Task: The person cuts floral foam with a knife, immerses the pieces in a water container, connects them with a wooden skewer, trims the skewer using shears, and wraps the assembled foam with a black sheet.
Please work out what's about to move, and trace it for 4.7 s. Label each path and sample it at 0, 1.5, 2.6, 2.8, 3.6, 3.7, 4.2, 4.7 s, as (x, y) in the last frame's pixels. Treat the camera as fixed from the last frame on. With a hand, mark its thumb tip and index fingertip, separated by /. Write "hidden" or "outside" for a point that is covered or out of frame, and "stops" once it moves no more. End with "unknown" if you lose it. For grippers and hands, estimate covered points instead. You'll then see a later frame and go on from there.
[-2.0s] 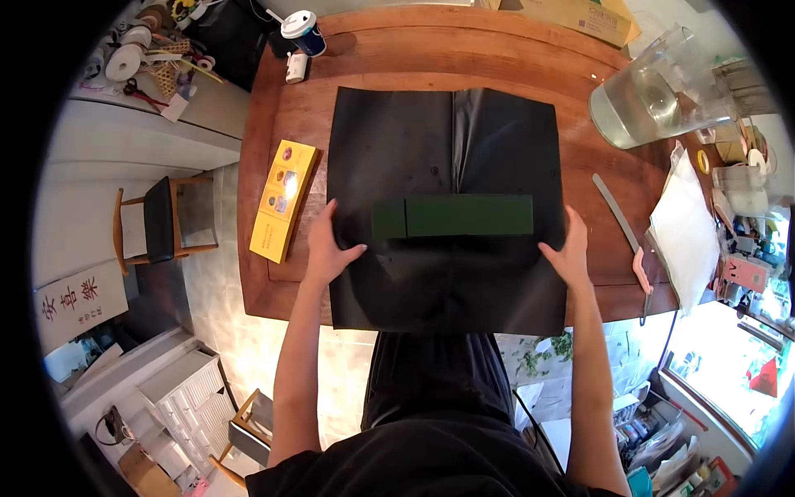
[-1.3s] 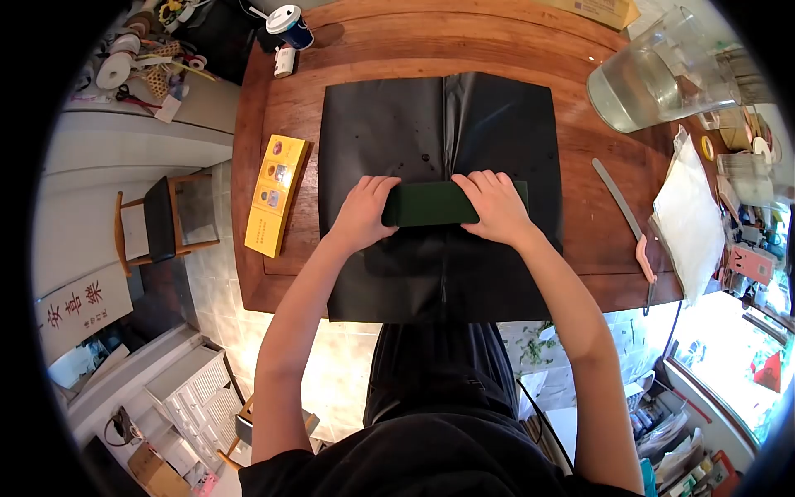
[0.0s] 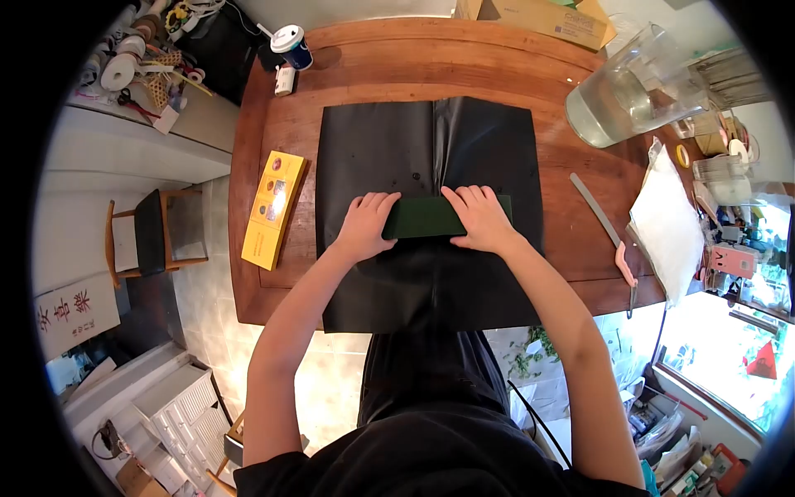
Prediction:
small green foam block: (384, 219) (361, 222) (367, 215) hidden hidden hidden hidden hidden
left hand: (392, 239)/(399, 193) (332, 218)/(329, 192) (423, 238)/(430, 191) (423, 239)/(430, 193) (413, 242)/(424, 185) (401, 240)/(409, 185) (396, 239)/(405, 190) (392, 240)/(401, 187)
right hand: (455, 239)/(446, 191) (538, 212)/(553, 208) (538, 199)/(540, 210) (538, 201)/(541, 211) (434, 309)/(429, 275) (432, 314)/(427, 280) (433, 323)/(425, 288) (422, 240)/(418, 194)

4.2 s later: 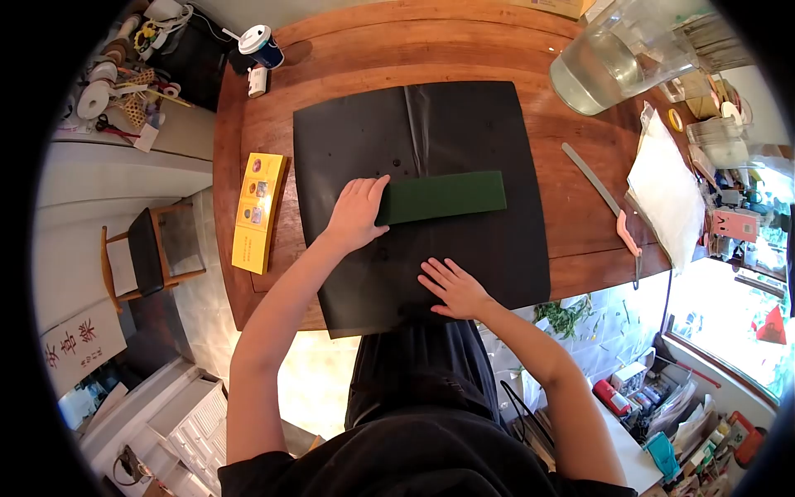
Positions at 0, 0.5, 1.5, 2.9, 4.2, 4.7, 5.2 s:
long yellow box: (257, 212) (257, 212) (257, 212) (254, 216) (563, 222) (551, 214) (550, 212)
left hand: (384, 227)/(387, 174) (380, 229)/(383, 172) (305, 235)/(299, 228) (219, 272)/(236, 269) (519, 262)/(507, 223) (513, 254)/(504, 217) (514, 256)/(505, 218)
right hand: (432, 311)/(421, 275) (411, 225)/(401, 178) (460, 241)/(469, 233) (246, 167)/(264, 157) (633, 223)/(625, 218) (614, 217)/(609, 217) (617, 219)/(610, 215)

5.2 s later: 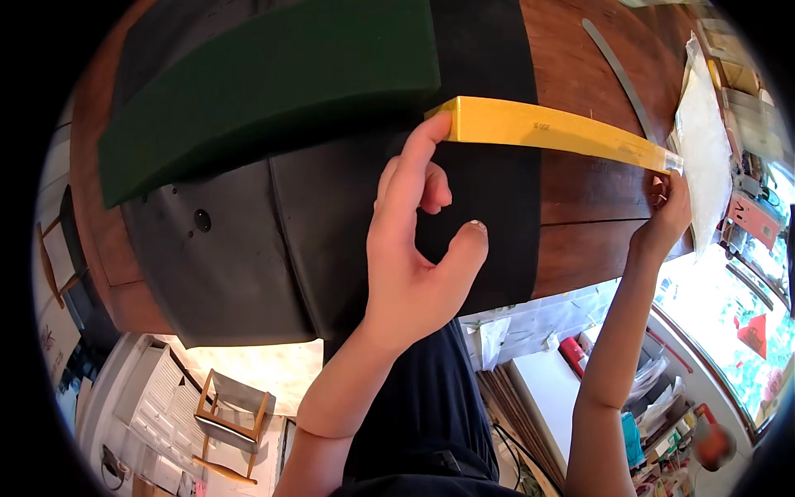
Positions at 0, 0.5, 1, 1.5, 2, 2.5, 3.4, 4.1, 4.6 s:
long yellow box: (559, 130) outside (47, 246) (81, 196) stops
long knife with pink handle: (641, 112) (641, 112) (641, 112) (641, 112) (641, 112) (630, 122) (202, 90) (345, 76) (349, 103)
left hand: (464, 233)/(443, 125) (161, 490)/(117, 440) (86, 325)/(89, 306) (92, 292)/(95, 278) (332, 264)/(316, 200) (392, 294)/(386, 233) (71, 209)/(60, 191) (125, 211)/(93, 110) (128, 208)/(108, 124)

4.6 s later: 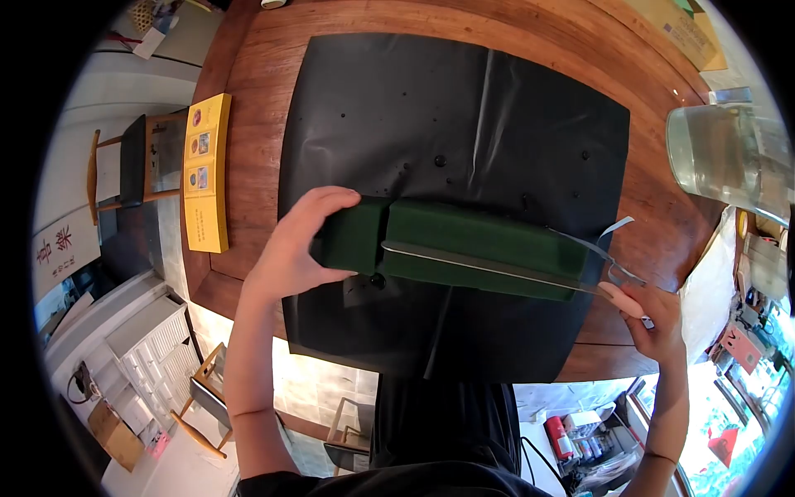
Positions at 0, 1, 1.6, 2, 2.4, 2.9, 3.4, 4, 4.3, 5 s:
small green foam block: (349, 236) (378, 196) stops
left hand: (350, 270)/(357, 199) (373, 256)/(385, 241) (367, 251)/(375, 241) (369, 253)/(376, 241) (384, 254)/(387, 240) (383, 249)/(382, 241) (382, 251)/(382, 243) (383, 250)/(383, 239) (380, 239)/(384, 229) (382, 240)/(382, 231)
right hand: (628, 311)/(627, 288) (625, 304)/(623, 282) (626, 305)/(623, 278) (625, 303)/(622, 277) (625, 298)/(624, 276) (626, 297)/(621, 275) (626, 297)/(623, 275) (627, 296)/(625, 274) (626, 293)/(625, 270) (620, 289)/(620, 269)

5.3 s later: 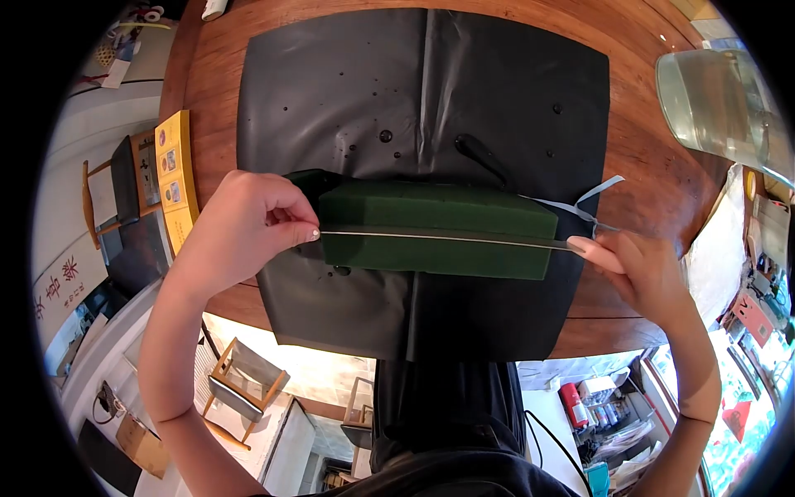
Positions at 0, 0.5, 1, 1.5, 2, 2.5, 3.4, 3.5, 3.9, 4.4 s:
long knife with pink handle: (479, 239) (478, 237) (478, 238) (482, 237) (481, 235) (473, 228) (476, 227) (478, 225) (453, 227) (450, 229)
small green foam block: (307, 188) (307, 188) (307, 188) (307, 188) (307, 188) (292, 208) (278, 183) (277, 183) (263, 184) (263, 184)
left hand: (308, 232)/(306, 224) (306, 228)/(298, 225) (306, 225)/(296, 221) (308, 226)/(301, 222) (313, 224)/(301, 221) (304, 240)/(295, 163) (266, 220)/(271, 139) (265, 220)/(263, 139) (310, 216)/(316, 217) (314, 234)/(309, 222)
right hand: (597, 261)/(596, 240) (594, 261)/(607, 250) (591, 258)/(602, 250) (586, 258)/(602, 251) (572, 250)/(605, 252) (572, 247)/(598, 247) (583, 248)/(579, 234) (580, 252)/(587, 241) (587, 247)/(566, 235) (580, 253)/(555, 232)

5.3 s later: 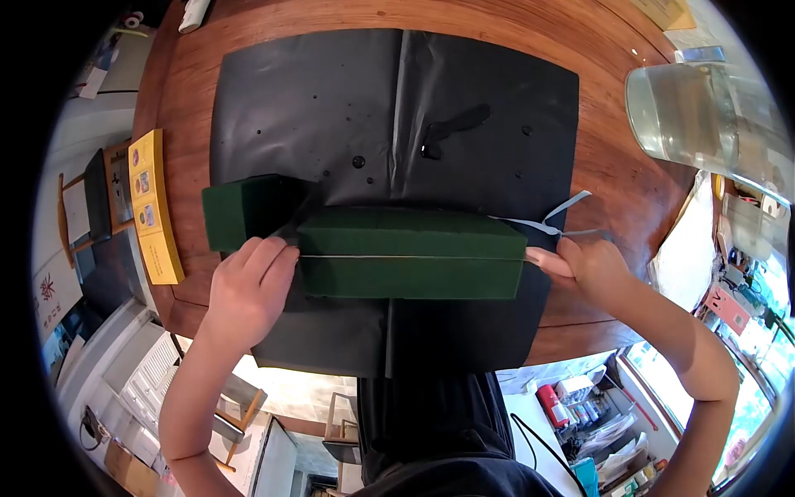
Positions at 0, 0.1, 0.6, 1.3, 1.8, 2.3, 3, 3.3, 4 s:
long knife with pink handle: (441, 257) (441, 255) (442, 252) (440, 252) (443, 250) (494, 231) (523, 246) (521, 248) (521, 268)
long green foam block: (410, 253) (410, 253) (410, 253) (410, 253) (410, 253) (410, 253) (429, 211) (509, 196) hidden
left hand: (287, 261)/(291, 251) (288, 260)/(293, 251) (287, 256)/(292, 250) (308, 252)/(302, 234) (315, 249)/(313, 228) (277, 289)/(270, 267) (420, 240)/(413, 198) (507, 245)/(507, 179) unknown
right hand: (549, 263)/(535, 250) (546, 264)/(533, 249) (542, 262)/(532, 247) (527, 255)/(534, 240) (524, 253)/(531, 233) (602, 287)/(590, 263) (513, 328)/(534, 330) (520, 338)/(546, 332) (705, 393)/(708, 393)

